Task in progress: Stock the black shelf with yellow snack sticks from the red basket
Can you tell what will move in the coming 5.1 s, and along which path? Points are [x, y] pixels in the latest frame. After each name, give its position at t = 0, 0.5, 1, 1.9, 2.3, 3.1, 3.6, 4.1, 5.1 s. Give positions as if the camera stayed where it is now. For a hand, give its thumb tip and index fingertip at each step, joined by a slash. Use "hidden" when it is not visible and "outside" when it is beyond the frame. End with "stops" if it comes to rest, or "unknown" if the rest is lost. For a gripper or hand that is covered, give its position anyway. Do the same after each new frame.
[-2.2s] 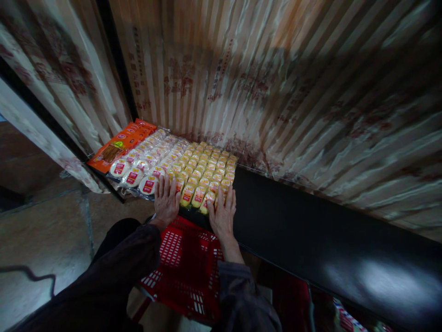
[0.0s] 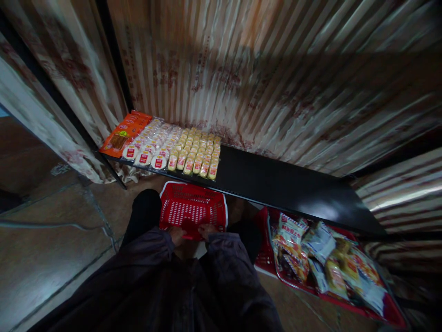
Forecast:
empty red plastic basket with white handles: [193, 211] [195, 213] [193, 212] [136, 163] stops
right hand: [198, 225]/[197, 230] [199, 227]/[198, 230] [210, 211]/[207, 204] [213, 167]/[221, 161] [211, 166]/[223, 158] [208, 165]/[212, 158] [208, 165]/[211, 159] [204, 168]/[206, 159] [203, 169]/[207, 159]

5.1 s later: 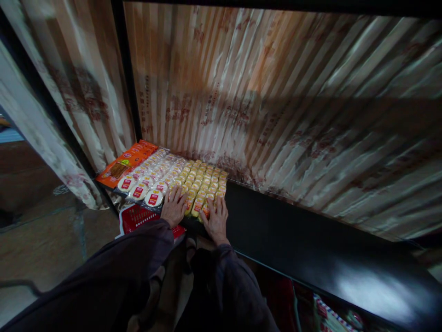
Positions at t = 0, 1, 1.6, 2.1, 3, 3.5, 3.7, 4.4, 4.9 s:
left hand: [186, 203]/[188, 193] [186, 204]/[188, 193] [186, 203]/[188, 193] [184, 200]/[185, 188] [189, 191]/[188, 182] [187, 189]/[186, 180] [187, 191]/[185, 181] [193, 196]/[192, 184] [214, 221]/[218, 204]
right hand: [202, 211]/[208, 199] [203, 210]/[208, 200] [203, 210]/[208, 200] [203, 210]/[209, 199] [220, 205]/[227, 199] [218, 204]/[223, 197] [221, 204]/[226, 197] [221, 205]/[225, 197] [226, 205]/[226, 199]

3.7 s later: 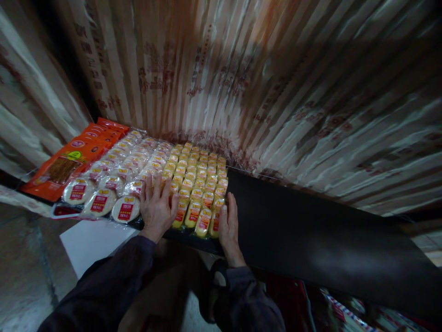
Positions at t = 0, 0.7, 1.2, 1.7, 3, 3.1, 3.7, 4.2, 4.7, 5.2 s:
left hand: [175, 194]/[171, 180] [184, 201]/[182, 183] [217, 232]/[221, 209] [187, 217]/[186, 195] [163, 204]/[156, 185] [158, 204]/[152, 185] [97, 208]/[85, 194] [111, 210]/[103, 197] [105, 205]/[105, 194] [97, 205]/[100, 193]
right hand: [224, 207]/[228, 193] [224, 209]/[227, 195] [232, 210]/[229, 196] [229, 210]/[229, 197] [227, 210]/[232, 196] [226, 212]/[232, 196] [121, 236]/[114, 213] [120, 224]/[119, 203] [119, 218]/[118, 198] [110, 213]/[104, 195]

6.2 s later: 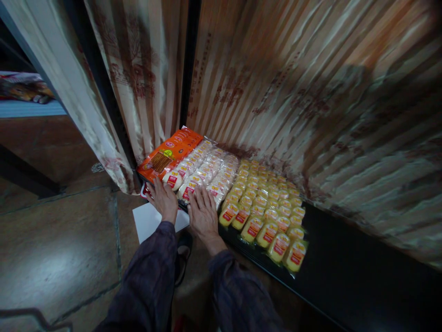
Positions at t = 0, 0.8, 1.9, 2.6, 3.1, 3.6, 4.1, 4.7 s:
left hand: [165, 185]/[157, 178] [155, 171]/[155, 162] [163, 171]/[164, 161] [167, 160]/[168, 152] [170, 159]/[172, 152] [167, 156]/[170, 150] [174, 156]/[178, 154] [174, 157]/[178, 153]

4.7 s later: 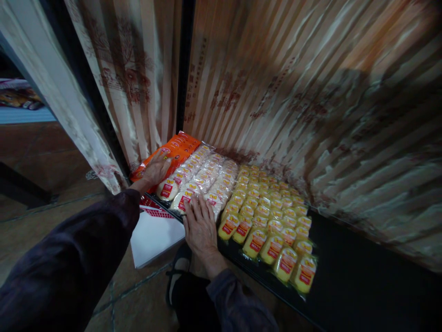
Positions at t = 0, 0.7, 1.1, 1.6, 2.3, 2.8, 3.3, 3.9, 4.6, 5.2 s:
left hand: [169, 164]/[174, 160] [180, 202]/[185, 186] [184, 216]/[190, 200] [203, 234]/[215, 221] [205, 232]/[212, 216] [234, 240]/[243, 221] [241, 224]/[239, 204] [239, 224]/[237, 206] [267, 270]/[277, 247] [273, 271]/[280, 248]
right hand: [185, 217]/[184, 201] [189, 217]/[187, 200] [196, 223]/[193, 203] [217, 247]/[218, 227] [282, 271]/[292, 252] [335, 278]/[330, 258] [329, 263]/[321, 247] [324, 262]/[315, 245] [323, 261]/[315, 245] [318, 259]/[313, 244]

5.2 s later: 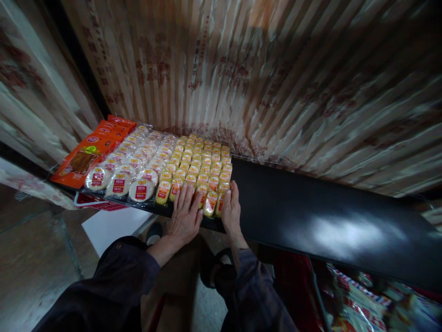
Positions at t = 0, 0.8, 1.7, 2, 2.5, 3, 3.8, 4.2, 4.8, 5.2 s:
left hand: [200, 211]/[203, 192] [206, 220]/[219, 200] [214, 217]/[222, 200] [223, 222]/[232, 207] [223, 221]/[232, 210] [222, 221]/[233, 210] [223, 221]/[233, 209] [225, 221]/[235, 208] [227, 217]/[243, 205] [222, 224]/[236, 209]
right hand: [229, 190]/[233, 182] [236, 191]/[235, 183] [231, 190]/[232, 183] [242, 191]/[238, 183] [242, 193]/[236, 184] [243, 183]/[238, 176] [242, 183]/[236, 176] [244, 185]/[235, 177] [258, 188]/[243, 181] [252, 193]/[238, 187]

